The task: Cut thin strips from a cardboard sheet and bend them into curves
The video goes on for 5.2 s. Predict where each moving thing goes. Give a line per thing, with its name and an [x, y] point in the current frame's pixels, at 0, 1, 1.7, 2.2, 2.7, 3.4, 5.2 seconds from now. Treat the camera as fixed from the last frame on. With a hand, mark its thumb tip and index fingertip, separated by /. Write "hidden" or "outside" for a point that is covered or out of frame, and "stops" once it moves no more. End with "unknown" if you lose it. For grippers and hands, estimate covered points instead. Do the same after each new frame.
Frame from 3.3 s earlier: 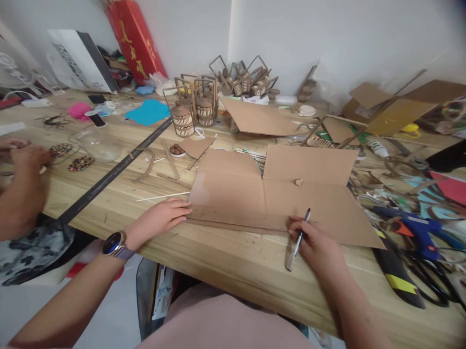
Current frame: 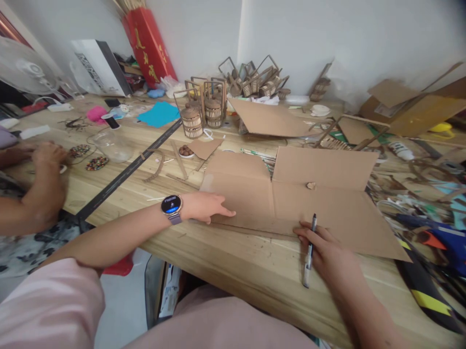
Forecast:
black and clear pen: [310, 249] [310, 250] [329, 258] [271, 246] [275, 243] [324, 262] [228, 233]
left hand: [208, 220]/[236, 215] [218, 215]/[242, 216] [219, 211]/[260, 222] [225, 214]/[261, 222] [224, 212]/[259, 220] [218, 212]/[261, 222] [217, 209]/[217, 212]
right hand: [303, 238]/[293, 233] [302, 237]/[294, 232] [295, 233]/[286, 222] [246, 232]/[245, 236] [250, 230]/[249, 236] [289, 240]/[287, 247] [211, 227]/[208, 228]

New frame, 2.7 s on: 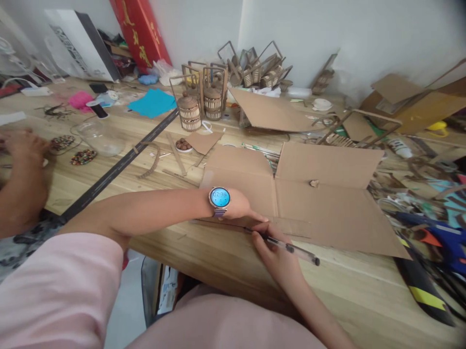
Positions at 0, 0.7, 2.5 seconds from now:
black and clear pen: [281, 244] [333, 265] [231, 234]
left hand: [226, 211]/[262, 219] [220, 211]/[264, 221] [218, 208]/[218, 211]
right hand: [255, 231]/[253, 236] [296, 242]/[293, 248] [213, 228]/[210, 228]

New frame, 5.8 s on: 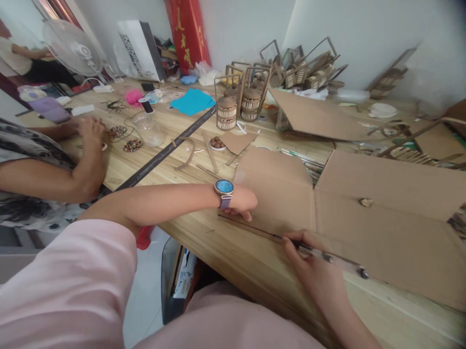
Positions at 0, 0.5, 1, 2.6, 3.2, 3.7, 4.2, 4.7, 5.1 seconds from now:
large flattened cardboard sheet: [332, 208] [332, 208] [332, 208] [332, 208] [322, 205] [320, 205] [325, 205] [340, 211] [328, 209]
black and clear pen: [319, 254] [264, 238] [373, 279] [305, 182] stops
clear plastic ruler: [285, 231] [285, 232] [281, 231] [273, 193] stops
black and yellow utility knife: hidden hidden hidden outside outside [433, 312] [400, 315] [383, 323] [384, 324]
left hand: [248, 222]/[233, 216] [240, 214]/[233, 218] [246, 223]/[233, 217] [377, 323]/[373, 307] [287, 244]/[297, 232] [279, 236]/[287, 226] [293, 240]/[290, 238] [338, 238]/[324, 246] [267, 191]/[265, 181]
right hand: [282, 236]/[280, 242] [244, 228]/[241, 229] [326, 256]/[324, 263] outside outside [443, 299]/[396, 295] [401, 304]/[383, 310] [383, 311]/[365, 314] [380, 315]/[368, 317]

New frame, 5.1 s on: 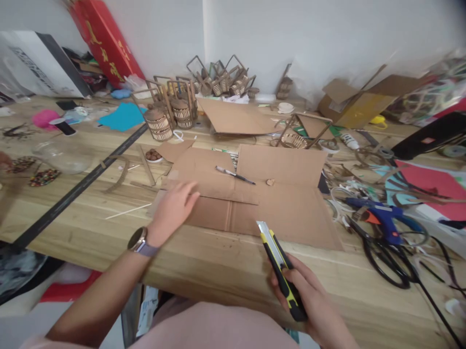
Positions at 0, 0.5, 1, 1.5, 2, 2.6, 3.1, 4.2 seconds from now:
black and yellow utility knife: [281, 270] [275, 267] [266, 263] [267, 260] [289, 254] [242, 224] [241, 226] [237, 224]
left hand: [196, 191]/[197, 182] [231, 225]/[234, 206] [224, 219]/[231, 203] [224, 220]/[230, 203] [230, 212]/[231, 204] unknown
right hand: [277, 265]/[275, 269] [271, 263]/[266, 262] [269, 269]/[257, 247] [272, 264]/[260, 255] [281, 248]/[275, 245] [240, 227]/[243, 225] [240, 226]/[243, 224] [255, 228]/[242, 222]

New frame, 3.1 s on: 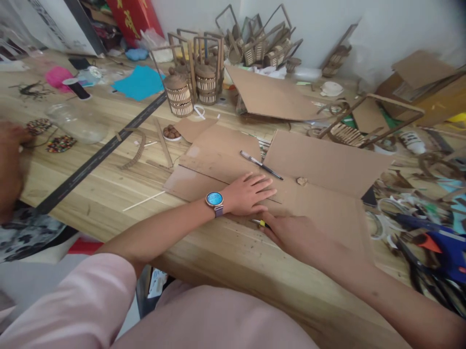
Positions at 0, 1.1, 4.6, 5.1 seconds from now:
black and yellow utility knife: [264, 225] [259, 222] [283, 234] [288, 236]
right hand: [263, 226]/[264, 222] [281, 232]/[265, 221] [287, 235]/[284, 231] [297, 238]/[290, 234]

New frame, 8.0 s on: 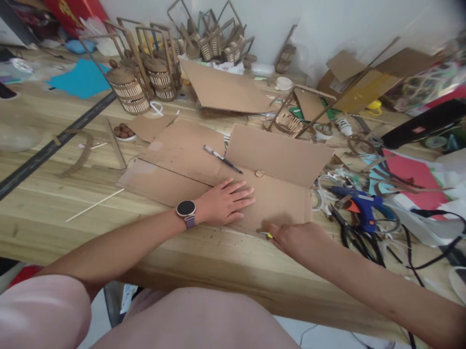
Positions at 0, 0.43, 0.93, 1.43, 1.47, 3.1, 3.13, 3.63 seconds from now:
black and yellow utility knife: [271, 236] [274, 237] [281, 240] [287, 243] [287, 243] [314, 253] [314, 254] [324, 258]
right hand: [274, 236]/[270, 231] [281, 238]/[272, 230] [288, 240]/[278, 235] [295, 243]/[286, 237] [296, 242]/[287, 237] [321, 254]/[315, 250] [321, 254]/[315, 250] [324, 259]/[328, 260]

